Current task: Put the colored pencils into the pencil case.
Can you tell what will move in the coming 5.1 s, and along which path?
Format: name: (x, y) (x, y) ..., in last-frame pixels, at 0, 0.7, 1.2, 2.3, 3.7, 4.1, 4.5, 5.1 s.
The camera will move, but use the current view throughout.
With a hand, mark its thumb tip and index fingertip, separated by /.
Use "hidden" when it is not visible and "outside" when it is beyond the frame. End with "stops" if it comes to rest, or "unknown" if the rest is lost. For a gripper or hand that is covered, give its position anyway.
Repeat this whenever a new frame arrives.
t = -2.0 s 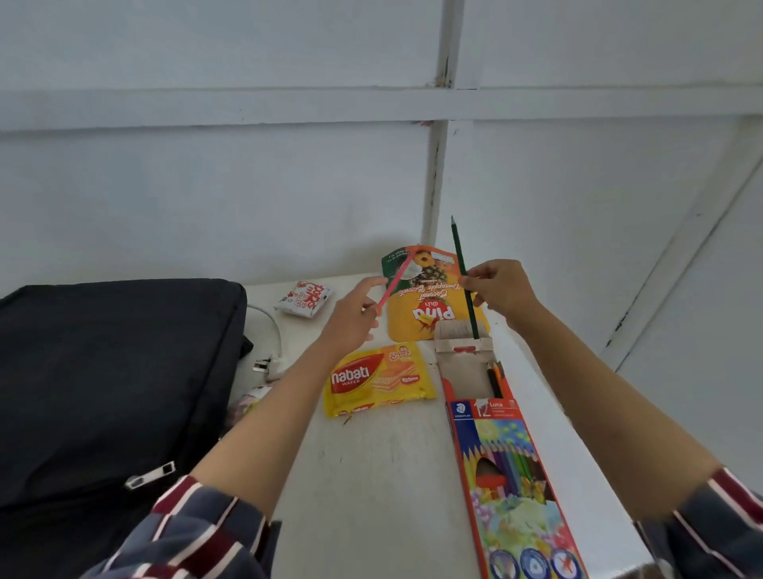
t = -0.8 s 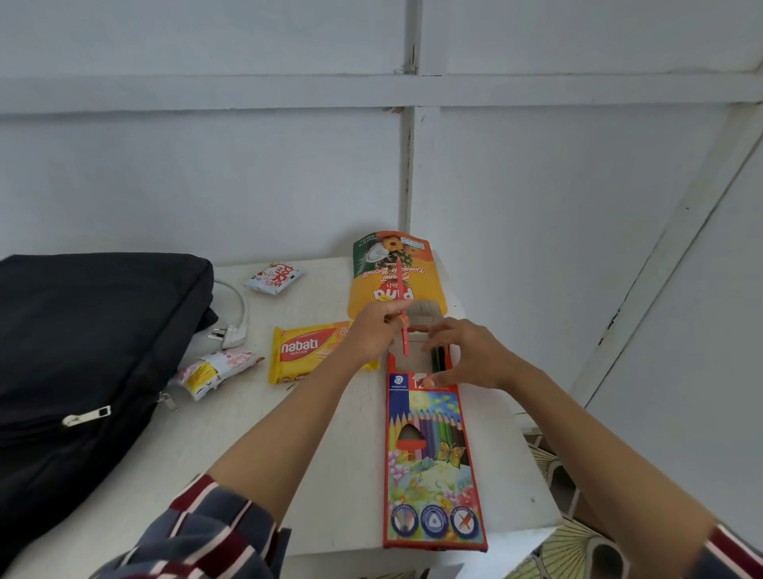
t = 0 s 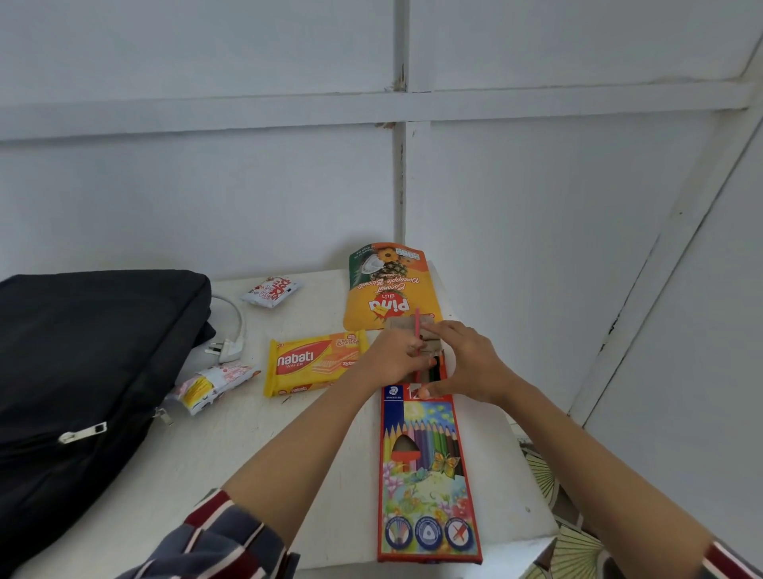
left hand: (430, 355)/(424, 355) (428, 357)/(430, 353) (425, 372)/(434, 347) (178, 314)/(185, 296) outside outside outside outside
right hand: (414, 389)/(421, 321) (414, 385)/(425, 318) (414, 389)/(427, 324) (250, 322)/(248, 300) outside outside outside outside

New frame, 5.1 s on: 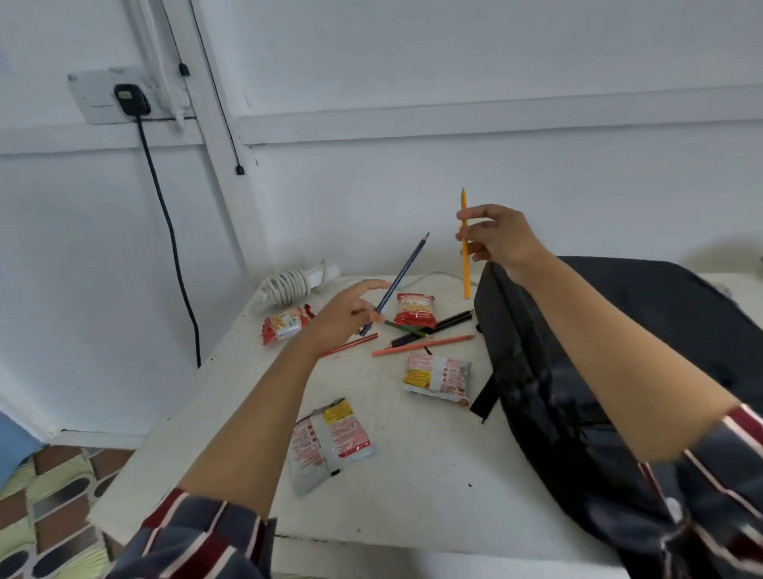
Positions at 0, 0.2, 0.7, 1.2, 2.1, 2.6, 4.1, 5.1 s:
dark blue pencil: (396, 283) (465, 256) outside outside outside outside outside hidden
yellow-orange pencil: (465, 245) (539, 253) outside outside outside outside outside hidden
left hand: (377, 312)/(393, 287) (457, 287)/(479, 253) outside outside outside outside outside outside
right hand: (463, 233)/(458, 221) (539, 240)/(531, 232) outside outside outside outside outside outside

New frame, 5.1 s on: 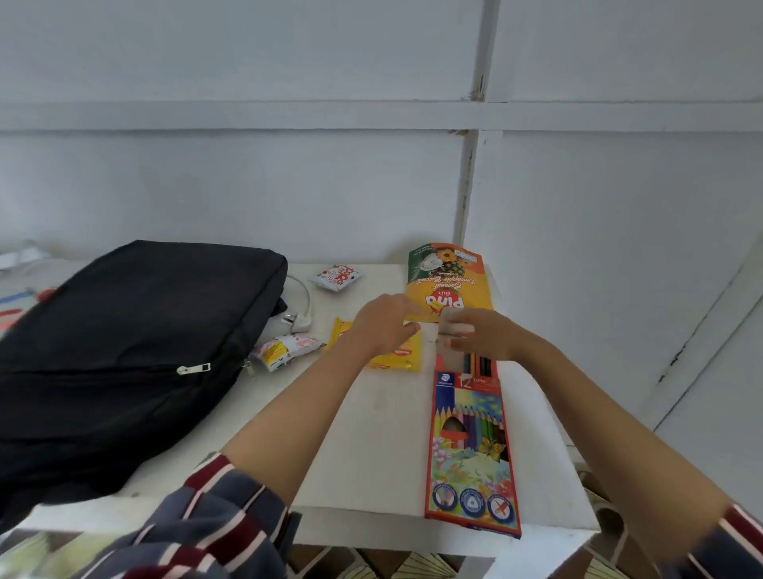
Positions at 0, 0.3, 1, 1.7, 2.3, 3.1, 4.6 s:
red pencil: hidden outside outside outside outside outside (183, 243)
light blue pencil: hidden outside outside outside outside outside (209, 240)
left hand: (418, 321)/(424, 307) (300, 293)/(307, 277) outside outside outside outside (178, 229)/(203, 216)
right hand: (444, 341)/(440, 325) (340, 299)/(338, 286) outside outside outside outside (211, 250)/(208, 223)

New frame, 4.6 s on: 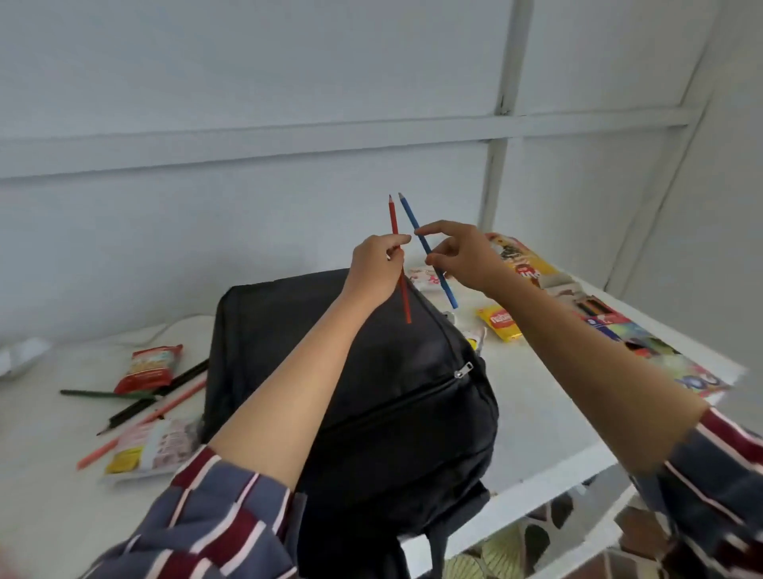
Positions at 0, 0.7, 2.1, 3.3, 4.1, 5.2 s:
red pencil: (399, 259) (559, 276) (566, 276) (580, 310) hidden hidden
light blue pencil: (428, 251) (586, 274) (581, 311) (581, 311) (581, 311) hidden
left hand: (400, 246)/(408, 231) (568, 270)/(559, 255) (552, 274)/(548, 261) (568, 300)/(556, 304) (566, 310)/(571, 317) (473, 276)/(462, 264)
right hand: (433, 259)/(417, 236) (588, 282)/(578, 267) (593, 328)/(558, 295) (593, 328)/(562, 280) (589, 327)/(563, 284) (499, 275)/(480, 255)

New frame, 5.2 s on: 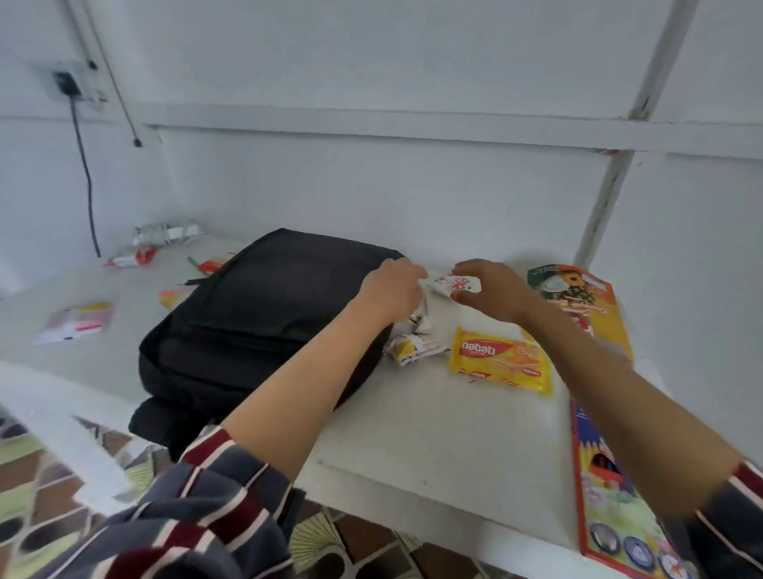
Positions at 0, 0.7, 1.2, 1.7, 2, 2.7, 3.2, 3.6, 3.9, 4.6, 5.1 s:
neon orange pencil: hidden (215, 289) (215, 289) (215, 289) (215, 289) (204, 292) (173, 290) (167, 252) (196, 226) (427, 264) (569, 337)
dark brown pencil: hidden hidden (223, 285) (223, 285) (223, 285) (221, 290) (216, 281) (196, 244) (223, 218) (457, 310) (624, 355)
left hand: (415, 279)/(425, 267) (151, 289)/(162, 277) (142, 270)/(153, 261) (178, 279)/(191, 274) (187, 286)/(204, 282) (176, 291)/(190, 288) (147, 285)/(160, 286) (147, 261)/(157, 258) (178, 231)/(194, 211) (403, 269)/(432, 244) (553, 337)/(582, 319)
right hand: (451, 291)/(452, 266) (193, 285)/(195, 267) (186, 258)/(185, 252) (221, 266)/(219, 273) (223, 274)/(222, 275) (212, 280)/(214, 282) (199, 276)/(204, 275) (179, 239)/(183, 237) (208, 215)/(212, 206) (447, 295)/(447, 289) (609, 366)/(621, 338)

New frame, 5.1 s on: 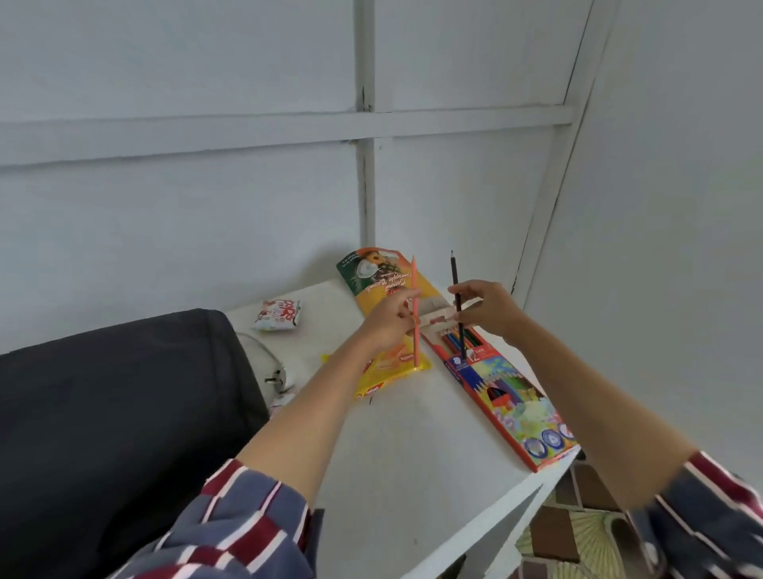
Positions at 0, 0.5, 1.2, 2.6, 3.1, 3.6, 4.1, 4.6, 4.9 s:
neon orange pencil: (415, 310) (425, 323) (414, 315) (436, 327) (431, 337) (437, 346) hidden hidden hidden
dark brown pencil: (458, 304) (436, 313) (433, 332) hidden hidden hidden hidden hidden hidden
left hand: (412, 319)/(420, 292) (423, 319)/(427, 296) (415, 318)/(406, 296) (449, 334)/(432, 305) (434, 330)/(425, 320) (447, 345)/(436, 327) (450, 345)/(443, 342) (372, 321)/(355, 303) (232, 355)/(214, 327)
right hand: (458, 319)/(451, 293) (435, 320)/(428, 304) (458, 370)/(427, 335) (454, 366)/(437, 301) (452, 366)/(438, 302) (451, 365)/(435, 312) (458, 369)/(434, 338) (391, 317)/(374, 302) (274, 340)/(258, 320)

